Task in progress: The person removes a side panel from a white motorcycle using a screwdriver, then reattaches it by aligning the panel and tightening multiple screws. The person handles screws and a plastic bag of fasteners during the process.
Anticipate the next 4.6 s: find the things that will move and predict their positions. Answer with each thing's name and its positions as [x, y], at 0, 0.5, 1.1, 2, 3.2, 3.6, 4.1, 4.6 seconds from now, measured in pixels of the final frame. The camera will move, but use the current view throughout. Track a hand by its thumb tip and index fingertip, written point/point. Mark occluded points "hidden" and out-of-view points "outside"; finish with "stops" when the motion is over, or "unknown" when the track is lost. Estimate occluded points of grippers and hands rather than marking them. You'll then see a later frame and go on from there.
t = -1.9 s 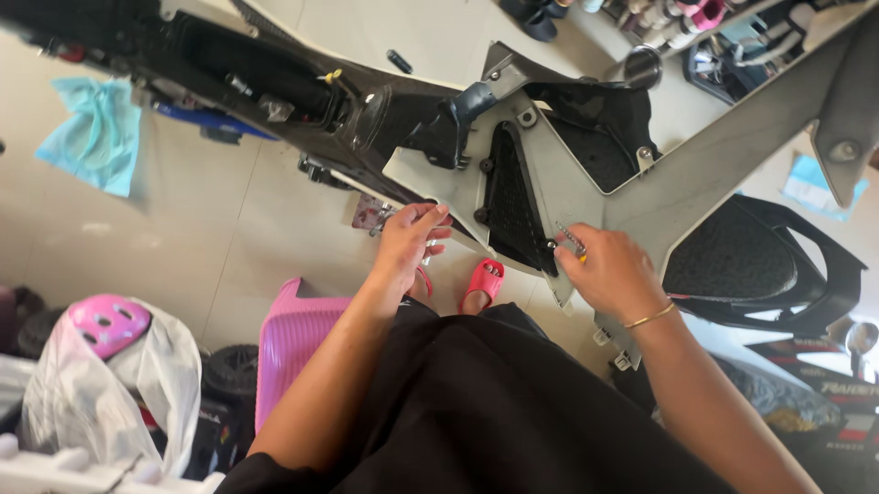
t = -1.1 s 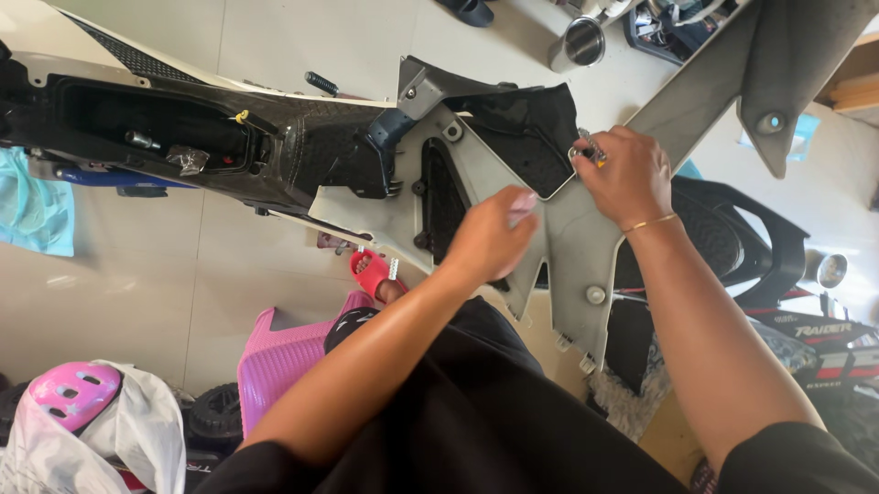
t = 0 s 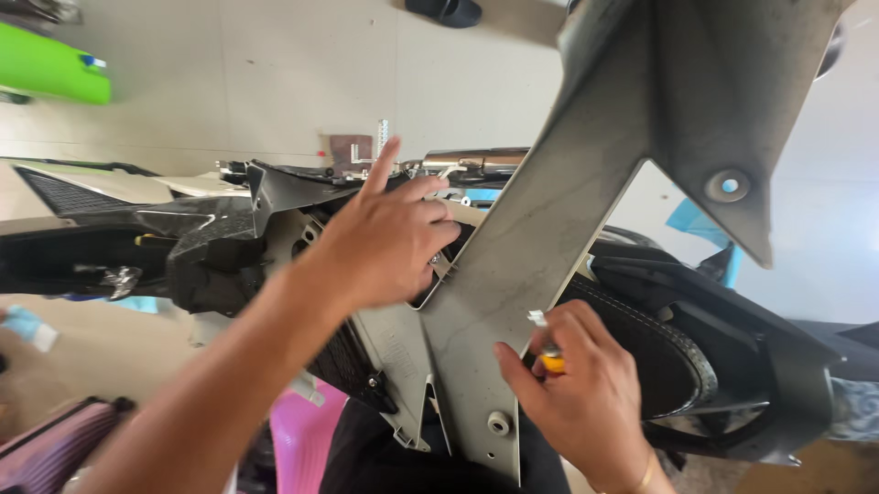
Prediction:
stubby red and yellow screwdriver: [552, 360] [576, 347] [552, 333] [552, 321] [489, 392] stops
thin black and yellow screwdriver: [141, 240] [141, 240] [141, 240] [141, 240] [141, 240] [141, 240] [141, 240] [193, 297]
left hand: [424, 266]/[451, 233] [430, 295]/[461, 270] [429, 285]/[448, 259] [397, 244]/[412, 225] [358, 454]/[354, 443] [138, 489]/outside [156, 377]/[144, 366] [181, 237]/[195, 226]
right hand: [502, 348]/[538, 343] [536, 334]/[568, 330] [519, 319]/[544, 334] [528, 330]/[569, 312] [363, 446]/[350, 412] [350, 433]/[353, 417] [246, 476]/[253, 449] outside/[149, 475]

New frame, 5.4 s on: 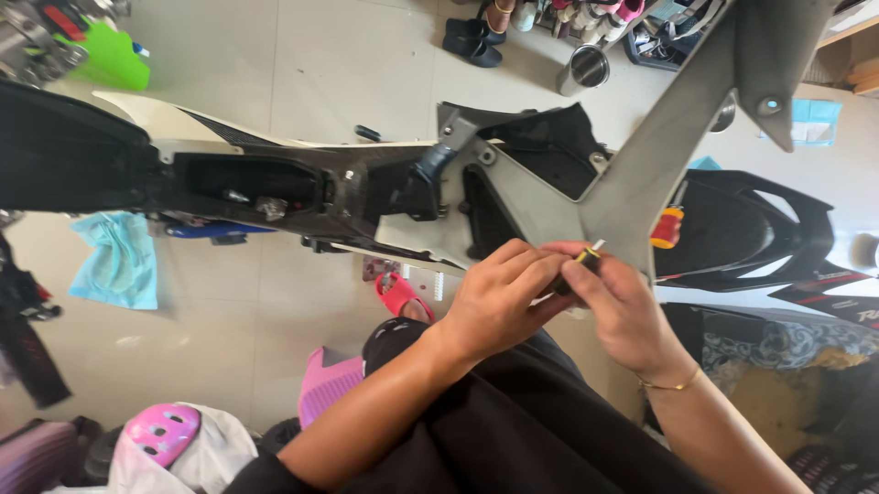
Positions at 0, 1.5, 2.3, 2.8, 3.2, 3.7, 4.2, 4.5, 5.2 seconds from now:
thin black and yellow screwdriver: [586, 258] [597, 125] [616, 133] [616, 129] [616, 109] [602, 144] [612, 127] [622, 127] [624, 125]
left hand: [576, 294]/[569, 261] [594, 173]/[585, 151] [594, 177]/[585, 153] [590, 159]/[594, 150] [593, 159]/[591, 150] [593, 163]/[595, 152] [599, 160]/[594, 150] stops
right hand: [573, 266]/[547, 252] [612, 143]/[641, 138] [619, 140]/[609, 112] [609, 141]/[602, 127] [605, 126]/[602, 56] [616, 145]/[589, 135] [630, 124]/[606, 118] [627, 133]/[600, 107] [632, 141]/[605, 144]

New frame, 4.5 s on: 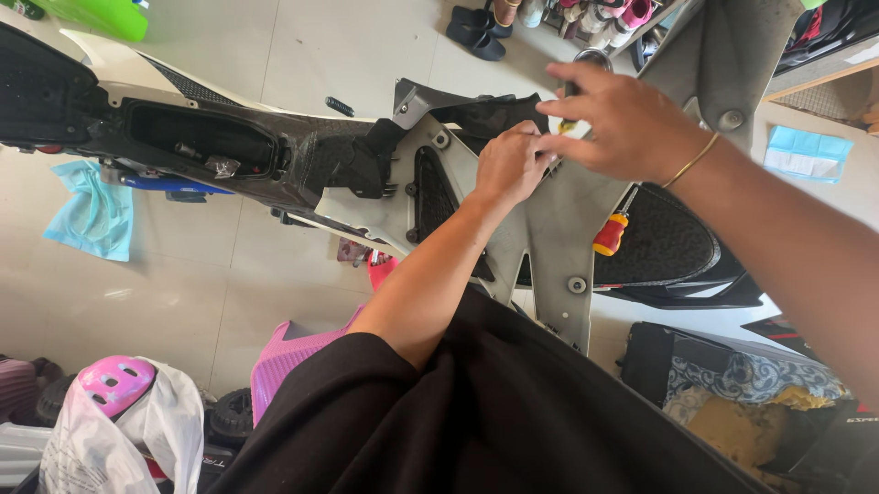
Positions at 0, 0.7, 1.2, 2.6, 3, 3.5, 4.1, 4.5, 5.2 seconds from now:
thin black and yellow screwdriver: [566, 126] [567, 125] [570, 124] hidden [581, 123] [579, 132] [601, 107] [460, 219] [339, 272]
small metal screw: hidden hidden hidden hidden hidden hidden [527, 135] [353, 200] hidden
left hand: [552, 153]/[548, 150] [553, 154]/[550, 147] [559, 151]/[543, 139] [559, 150]/[555, 141] [557, 143]/[549, 135] [560, 144]/[555, 134] [536, 137]/[535, 130] [353, 203]/[357, 190] [259, 180]/[261, 173]
right hand: [567, 133]/[542, 104] [570, 141]/[544, 144] [585, 120]/[560, 116] [590, 120]/[565, 118] [596, 119]/[585, 96] [597, 102]/[557, 65] [615, 113]/[590, 102] [474, 226]/[445, 218] [347, 284]/[328, 271]

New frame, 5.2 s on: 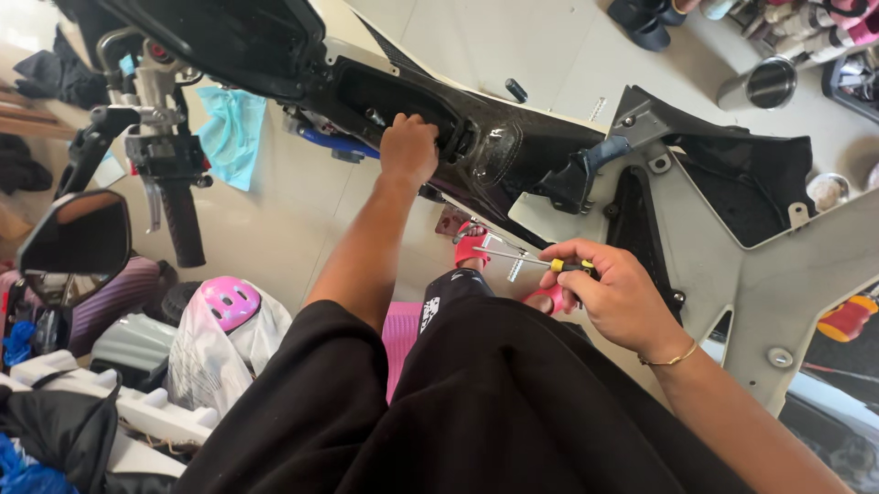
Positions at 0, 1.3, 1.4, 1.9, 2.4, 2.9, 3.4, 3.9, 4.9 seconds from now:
thin black and yellow screwdriver: [556, 265] [565, 254] [566, 254] [570, 251] [562, 253] [589, 213] [561, 204] [560, 192] [561, 180]
small clear plastic bag of screws: [475, 126] [475, 126] [475, 126] [451, 135] [428, 145] [452, 130] [490, 197] [497, 199] [503, 191]
left hand: [431, 147]/[434, 140] [442, 148]/[447, 152] [453, 144]/[453, 147] [422, 148]/[423, 124] [415, 157]/[415, 134] [420, 119]/[420, 131] [459, 156]/[470, 169] [491, 149]/[503, 182] [474, 186]/[501, 163]
right hand: [566, 280]/[540, 261] [569, 267]/[548, 247] [572, 266]/[549, 246] [575, 264]/[552, 243] [568, 267]/[547, 247] [586, 216]/[585, 196] [532, 201]/[533, 202] [532, 186]/[533, 194] [558, 183]/[554, 192]

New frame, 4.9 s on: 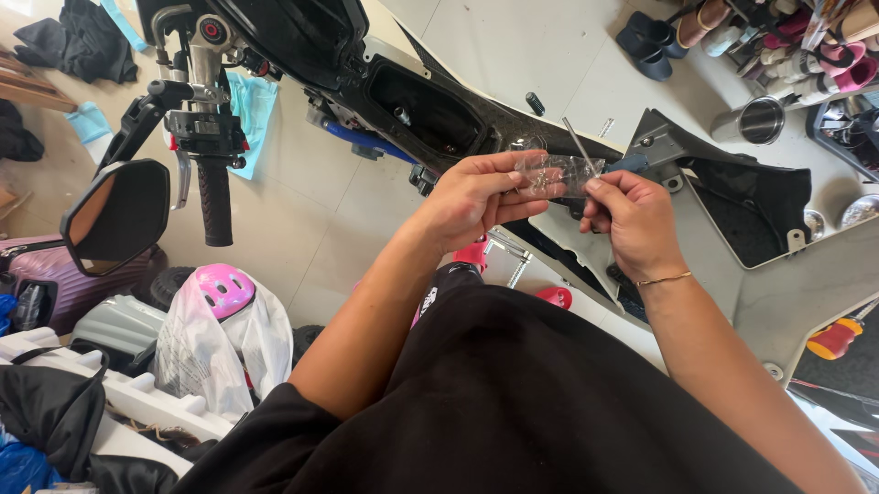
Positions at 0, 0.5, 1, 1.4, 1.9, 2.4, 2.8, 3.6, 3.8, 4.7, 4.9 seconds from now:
thin black and yellow screwdriver: [597, 178] [584, 177] [592, 200] [542, 213] [551, 206] [563, 196] [564, 199] [558, 198] [557, 196] [542, 153] [568, 158]
small clear plastic bag of screws: [556, 176] [544, 182] [533, 190] [535, 177] [540, 155] [531, 172] [538, 177] [513, 172] [515, 187] [447, 146] [440, 125]
left hand: [516, 173]/[543, 154] [503, 170]/[523, 165] [489, 181]/[511, 176] [494, 174]/[512, 168] [508, 170]/[525, 159] [517, 172]/[526, 174] [528, 179]/[527, 190] [524, 184]/[526, 193] [521, 190]/[522, 199] [441, 130]/[441, 142] [429, 121]/[428, 127]
right hand: [595, 181]/[589, 190] [582, 186]/[575, 194] [549, 193]/[572, 198] [506, 211]/[522, 204] [518, 199]/[526, 187] [535, 188]/[543, 186] [537, 193]/[542, 193] [533, 199]/[544, 197] [534, 195]/[546, 193] [514, 140]/[526, 152] [538, 148]/[547, 155]

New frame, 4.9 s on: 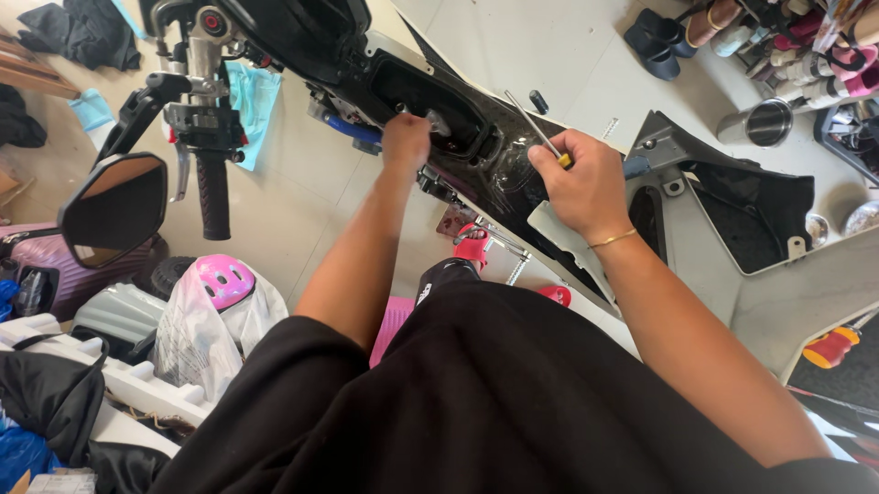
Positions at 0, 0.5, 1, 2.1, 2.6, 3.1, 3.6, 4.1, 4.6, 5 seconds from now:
stubby red and yellow screwdriver: [834, 344] [834, 344] [834, 344] hidden [821, 282] outside outside outside outside outside
thin black and yellow screwdriver: [563, 159] [568, 185] [468, 118] [464, 104] stops
small silver screw: hidden hidden hidden [571, 194] [675, 234] [789, 278] [822, 290] [843, 304] [811, 277] [843, 266]
left hand: [426, 120]/[425, 126] [436, 145]/[426, 135] [404, 145]/[400, 123] [559, 195]/[574, 195] [709, 249]/[720, 248] [782, 274]/[790, 272] [820, 285]/[825, 283] [811, 291]/[813, 290] [788, 269]/[792, 270] [762, 242]/[755, 229]
right hand: [533, 149]/[542, 156] [547, 190]/[548, 178] [475, 124]/[471, 120] [803, 221]/[812, 221] [809, 280]/[831, 285] outside outside outside [843, 328]/[840, 277] [856, 298]/[836, 257]

